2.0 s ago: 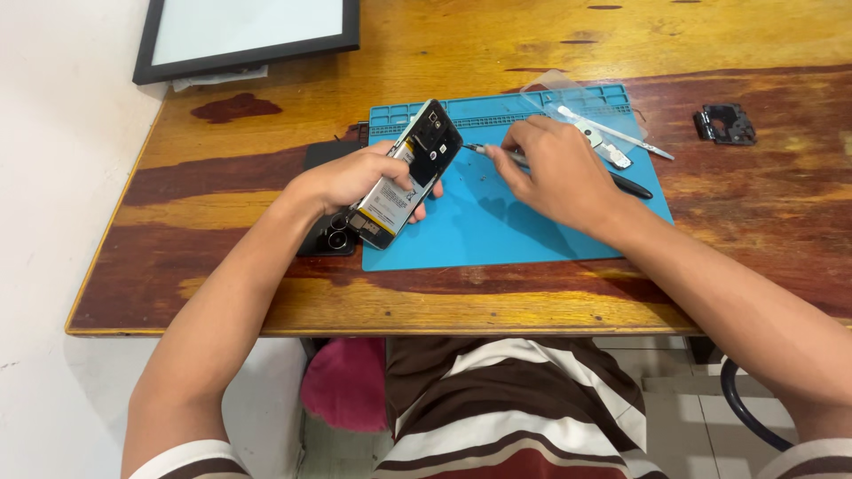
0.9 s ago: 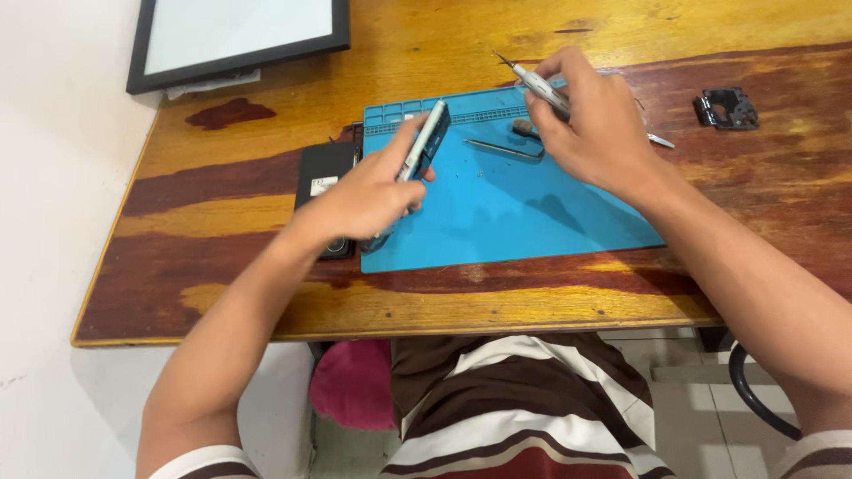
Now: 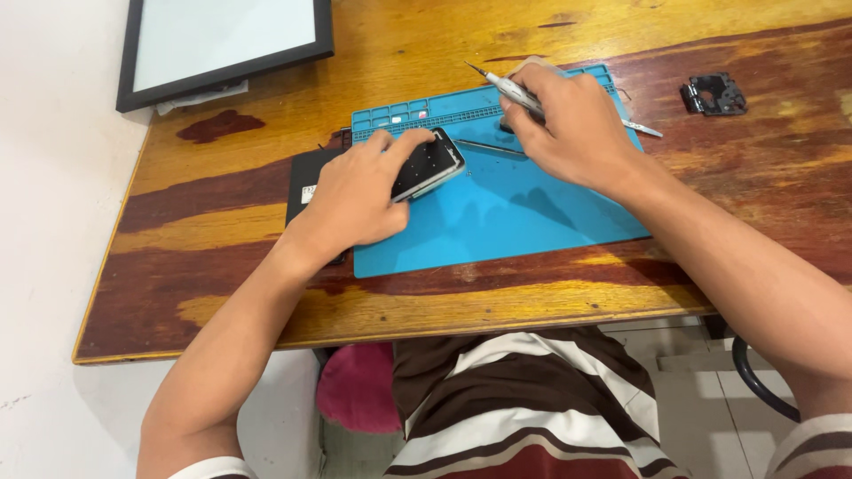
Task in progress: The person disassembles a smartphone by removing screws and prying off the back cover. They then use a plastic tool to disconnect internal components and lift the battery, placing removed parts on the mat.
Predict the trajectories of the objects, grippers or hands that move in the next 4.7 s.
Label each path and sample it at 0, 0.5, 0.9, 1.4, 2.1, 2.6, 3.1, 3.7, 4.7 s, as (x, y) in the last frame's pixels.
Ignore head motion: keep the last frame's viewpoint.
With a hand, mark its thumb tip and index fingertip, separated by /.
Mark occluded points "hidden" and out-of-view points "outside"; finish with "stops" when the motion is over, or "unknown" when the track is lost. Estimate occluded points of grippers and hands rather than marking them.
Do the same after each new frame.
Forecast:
opened smartphone with exposed battery: (415, 170) (382, 148) (385, 163) (382, 164) (428, 160) (442, 146) (441, 144) (471, 119) (404, 162)
silver precision screwdriver: (514, 92) (498, 107) (448, 164) (454, 148) (501, 144) (516, 130) (511, 127) (543, 111) hidden
left hand: (394, 204)/(426, 135) (370, 175)/(405, 122) (384, 178)/(410, 158) (383, 195)/(410, 150) (432, 182)/(453, 151) (442, 171)/(464, 136) (442, 164)/(464, 134) (463, 146)/(471, 88) (399, 156)/(413, 142)
right hand: (504, 104)/(511, 100) (491, 119)/(492, 113) (434, 179)/(432, 149) (443, 154)/(443, 149) (494, 154)/(489, 143) (507, 142)/(499, 127) (503, 139)/(501, 125) (543, 127)/(548, 95) (533, 121)/(542, 116)

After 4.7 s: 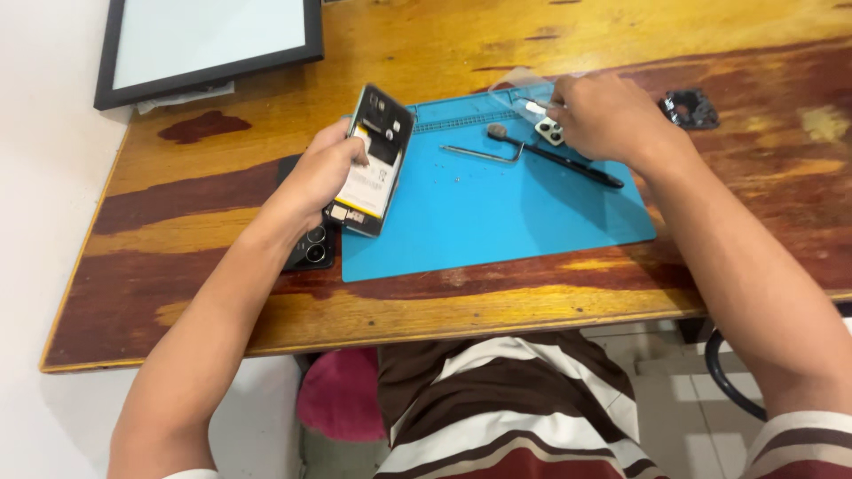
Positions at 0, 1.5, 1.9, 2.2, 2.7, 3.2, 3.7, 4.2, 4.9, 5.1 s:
opened smartphone with exposed battery: (371, 160) (122, 283) (128, 288) (139, 276) (239, 264) stops
silver precision screwdriver: hidden (407, 126) (432, 126) (468, 105) (445, 109) (438, 128) (485, 72) (467, 93) (446, 34) (407, 31)
flat metal pry tool: (538, 108) (437, 199) (492, 184) hidden hidden hidden hidden hidden (366, 98) (330, 104)
left hand: (367, 151)/(387, 134) (99, 265)/(79, 269) (106, 256)/(85, 269) (118, 242)/(95, 264) (178, 162)/(157, 142) (252, 96)/(247, 97) (283, 126)/(241, 189) (294, 141)/(258, 161) (303, 152)/(242, 40) (321, 157)/(304, 141)
right hand: (548, 109)/(557, 104) (360, 177)/(406, 121) (408, 181)/(434, 125) (464, 145)/(470, 106) (432, 137)/(438, 104) (432, 156)/(437, 137) (487, 89)/(472, 68) (471, 111)/(467, 88) (386, 42)/(398, 30) (347, 57)/(355, 55)

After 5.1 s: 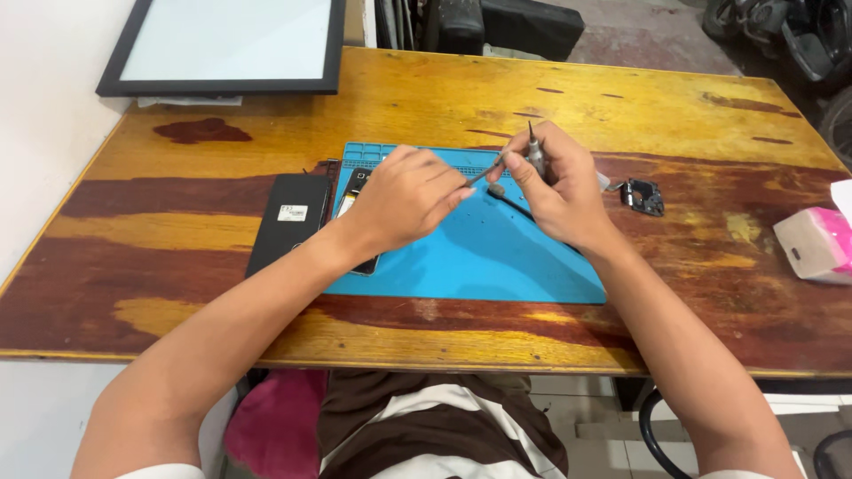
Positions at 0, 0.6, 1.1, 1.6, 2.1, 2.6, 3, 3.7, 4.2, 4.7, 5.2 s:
silver precision screwdriver: (535, 154) (533, 192) (551, 186) (529, 183) (539, 176) hidden hidden hidden hidden hidden hidden
flat metal pry tool: (485, 173) (450, 147) (448, 169) (467, 176) (464, 181) (486, 192) (491, 206) (506, 229) (500, 231) (482, 220) (487, 194)
left hand: (471, 196)/(460, 186) (440, 161)/(423, 176) (441, 178)/(437, 174) (443, 178)/(446, 171) (468, 190)/(461, 183) (477, 182)/(475, 184) (472, 217)/(475, 209) (479, 246)/(477, 238) (475, 245)/(472, 242) (454, 230)/(454, 228) (460, 201)/(455, 198)
right hand: (505, 158)/(507, 157) (521, 207)/(531, 200) (544, 201)/(552, 191) (523, 193)/(515, 174) (537, 181)/(545, 161) (496, 208)/(499, 204) (515, 209)/(513, 202) (539, 223)/(535, 217) (531, 224)/(524, 216) (515, 217)/(508, 210) (506, 200)/(502, 184)

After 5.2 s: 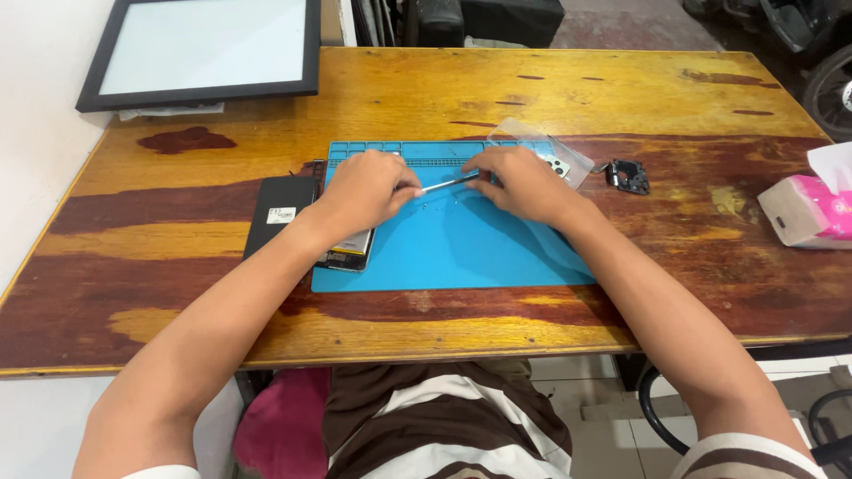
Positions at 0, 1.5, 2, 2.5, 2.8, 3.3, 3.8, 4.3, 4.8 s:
flat metal pry tool: (450, 184) (450, 217) (440, 213) (450, 201) (465, 180) (510, 190) (507, 195) (502, 189) (493, 199)
left hand: (421, 193)/(417, 190) (429, 200)/(425, 194) (413, 193)/(413, 192) (425, 189)/(419, 189) (431, 173)/(432, 155) (416, 193)/(410, 187) (415, 198)/(411, 191) (415, 199)/(411, 192) (417, 204)/(417, 188)
right hand: (470, 189)/(465, 173) (462, 230)/(471, 226) (458, 230)/(462, 222) (474, 216)/(477, 210) (487, 197)/(483, 190) (529, 209)/(531, 203) (514, 202)/(513, 193) (510, 194)/(508, 190) (504, 206)/(502, 202)

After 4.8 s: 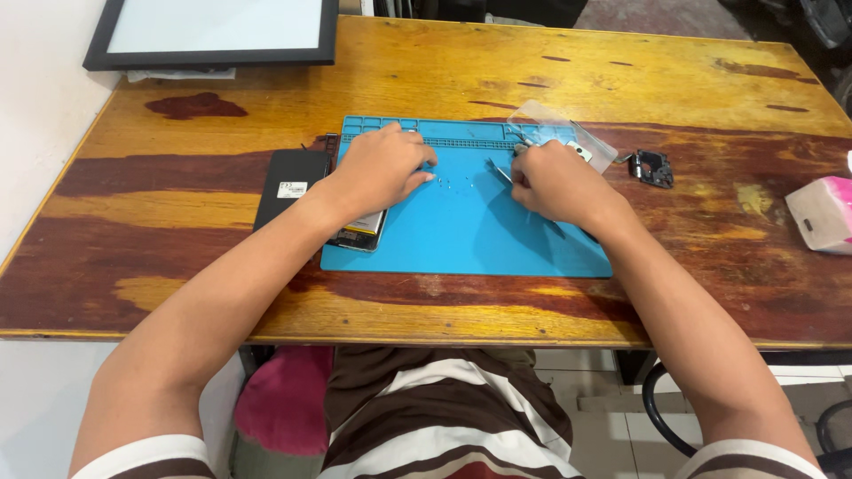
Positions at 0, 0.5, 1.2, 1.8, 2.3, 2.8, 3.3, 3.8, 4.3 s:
flat metal pry tool: (510, 180) (536, 180) (521, 190) (525, 178) (513, 181) (502, 180) (528, 178) (521, 174) (507, 180)
left hand: (430, 182)/(431, 165) (428, 183)/(429, 167) (427, 181)/(428, 167) (425, 183)/(425, 171) (422, 184)/(423, 170) (429, 185)/(431, 177) (442, 182)/(444, 177) (436, 161)/(443, 156) (439, 177)/(444, 173)
right hand: (521, 188)/(520, 183) (542, 196)/(545, 186) (528, 204)/(526, 189) (540, 178)/(533, 176) (522, 183)/(525, 176) (505, 184)/(510, 179) (537, 180)/(540, 174) (531, 178)/(535, 172) (513, 184)/(518, 176)

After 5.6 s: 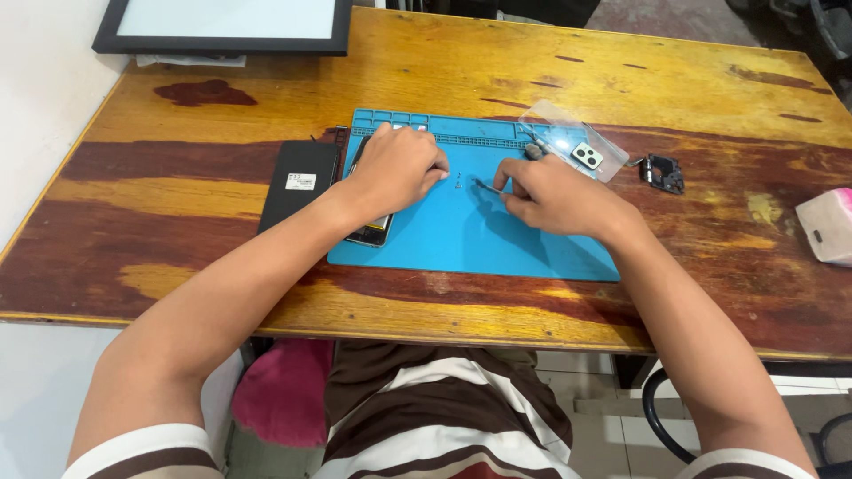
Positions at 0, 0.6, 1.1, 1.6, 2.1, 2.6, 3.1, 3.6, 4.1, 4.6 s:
flat metal pry tool: (498, 192) (495, 199) (484, 186) (466, 202) (471, 187) (481, 183) (469, 204) (471, 202) (472, 183) (470, 179)
left hand: (442, 176)/(440, 176) (441, 179)/(439, 179) (440, 177)/(438, 178) (437, 176)/(435, 177) (458, 201)/(448, 194) (447, 165)/(450, 158) (446, 208)/(440, 201) (444, 201)/(440, 197) (442, 178)/(441, 176) (442, 176)/(438, 172)
right hand: (509, 201)/(501, 189) (514, 199)/(504, 193) (508, 188)/(495, 181) (486, 203)/(474, 197) (488, 191)/(482, 185) (500, 198)/(501, 190) (500, 213)/(498, 207) (511, 214)/(499, 206) (510, 195)/(499, 186) (505, 190)/(499, 181)

